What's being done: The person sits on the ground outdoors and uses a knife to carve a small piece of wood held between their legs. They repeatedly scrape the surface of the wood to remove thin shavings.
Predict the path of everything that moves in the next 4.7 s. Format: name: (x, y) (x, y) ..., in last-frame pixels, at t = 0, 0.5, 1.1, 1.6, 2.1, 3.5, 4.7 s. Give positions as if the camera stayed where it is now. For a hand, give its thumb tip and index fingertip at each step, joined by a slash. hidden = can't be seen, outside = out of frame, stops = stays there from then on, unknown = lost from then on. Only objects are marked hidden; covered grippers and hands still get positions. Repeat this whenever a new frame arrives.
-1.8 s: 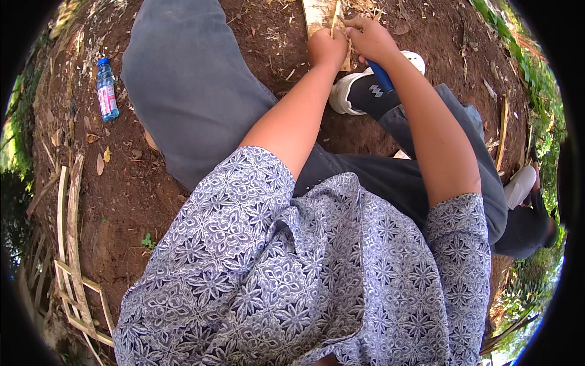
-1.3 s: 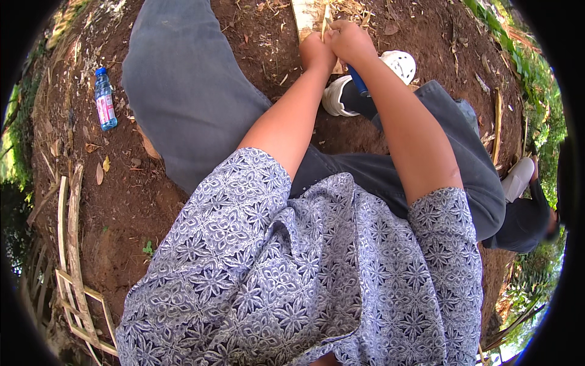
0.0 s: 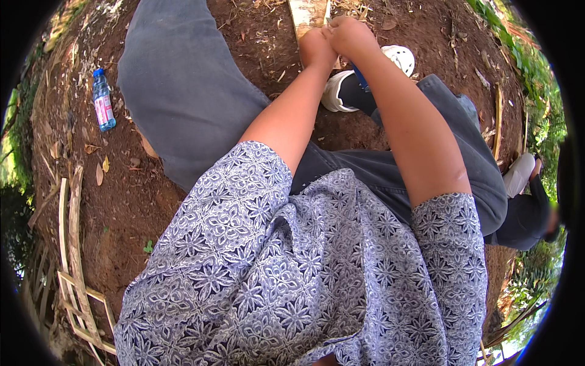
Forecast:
thin wooden stick: (326, 16) (314, 14) (319, 15) (317, 14) (325, 16) stops
left hand: (328, 27)/(328, 38) (315, 23)/(315, 32) (314, 26)/(322, 38) (312, 24)/(319, 36) (322, 30)/(326, 43) stops

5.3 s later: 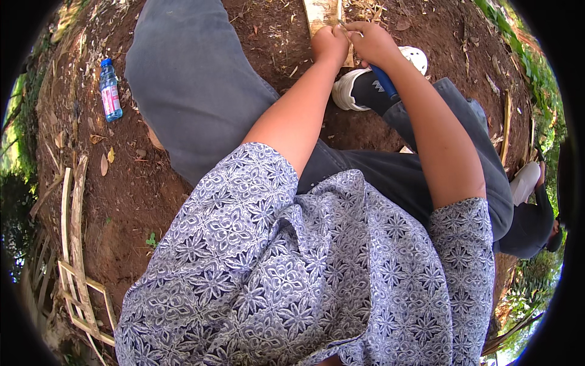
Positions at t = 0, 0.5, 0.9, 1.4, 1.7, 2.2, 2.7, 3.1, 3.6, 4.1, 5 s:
blue-handled knife: (381, 78) (371, 77) (378, 73) (374, 76) (367, 65) (384, 77) (382, 71) (378, 72) (378, 82) (384, 74) (381, 80)
right hand: (350, 34)/(346, 30) (342, 31)/(342, 30) (351, 30)/(349, 24) (343, 29)/(345, 31) (345, 25)/(345, 18) (354, 33)/(350, 26) (347, 28)/(346, 28) (348, 26)/(349, 21) (348, 36)/(345, 31) stops

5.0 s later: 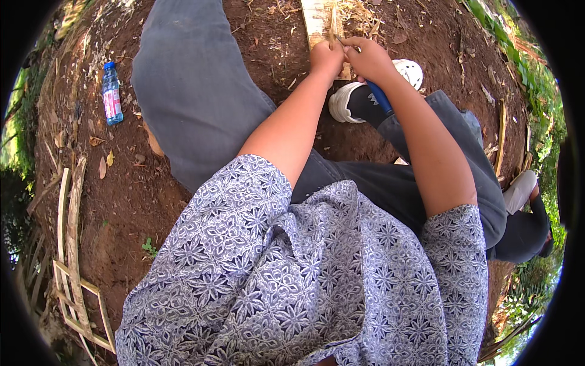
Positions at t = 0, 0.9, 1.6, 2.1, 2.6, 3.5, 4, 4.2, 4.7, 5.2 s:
blue-handled knife: (377, 93) (376, 89) (376, 92) (377, 80) (378, 81) (378, 82) (365, 67) (373, 73) (371, 73) (377, 71)
right hand: (348, 50)/(343, 45) (351, 44)/(346, 38) (348, 49)/(343, 43) (347, 41)/(343, 33) (348, 40)/(344, 34) (347, 39)/(345, 34) (348, 25)/(350, 21) (354, 30)/(353, 24) (350, 33)/(347, 31) (351, 32)/(346, 31)

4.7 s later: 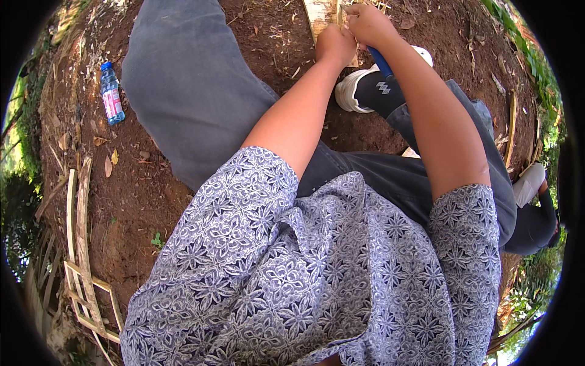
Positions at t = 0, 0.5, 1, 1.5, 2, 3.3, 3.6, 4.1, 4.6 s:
blue-handled knife: (378, 59) (385, 58) (377, 57) (377, 53) (390, 64) (376, 55) (379, 49) (387, 65) (369, 56)
left hand: (347, 28)/(342, 36) (344, 24)/(342, 34) (344, 25)/(341, 36) (341, 23)/(347, 39) (343, 18)/(344, 32) (345, 22)/(352, 38) (343, 20)/(347, 36) (341, 16)/(345, 29) (337, 16)/(345, 32)
right hand: (355, 18)/(352, 16) (356, 17)/(351, 16) (352, 20)/(350, 13) (350, 11)/(349, 6) (355, 21)/(351, 16) (350, 19)/(350, 11) (357, 9)/(354, 3) (353, 24)/(350, 19) (347, 15)/(347, 9)

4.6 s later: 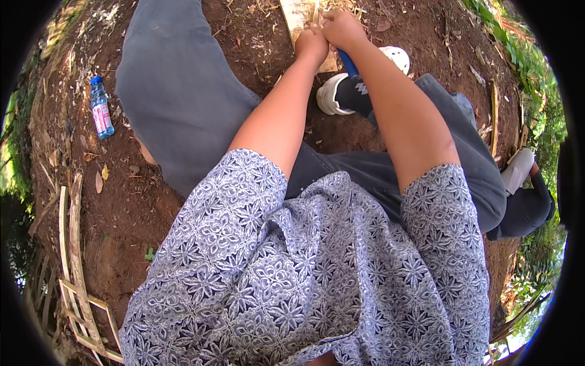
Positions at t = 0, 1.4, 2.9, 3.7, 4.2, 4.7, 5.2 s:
blue-handled knife: (346, 60) (368, 72) (372, 70) (351, 73) (375, 71) (366, 72) (356, 66)
thin wooden stick: (316, 13) (323, 18) (323, 22) (317, 17) (323, 18) stops
left hand: (315, 25)/(323, 39) (319, 31)/(327, 41) (325, 30)/(326, 42) (327, 31)/(328, 35) (322, 27)/(332, 38) (318, 29)/(326, 42) (319, 35)/(327, 48)
right hand: (324, 22)/(323, 17) (333, 31)/(328, 27) (336, 34)/(329, 30) (331, 26)/(330, 21) (341, 28)/(334, 21) (332, 35)/(329, 31) (335, 26)/(335, 21)

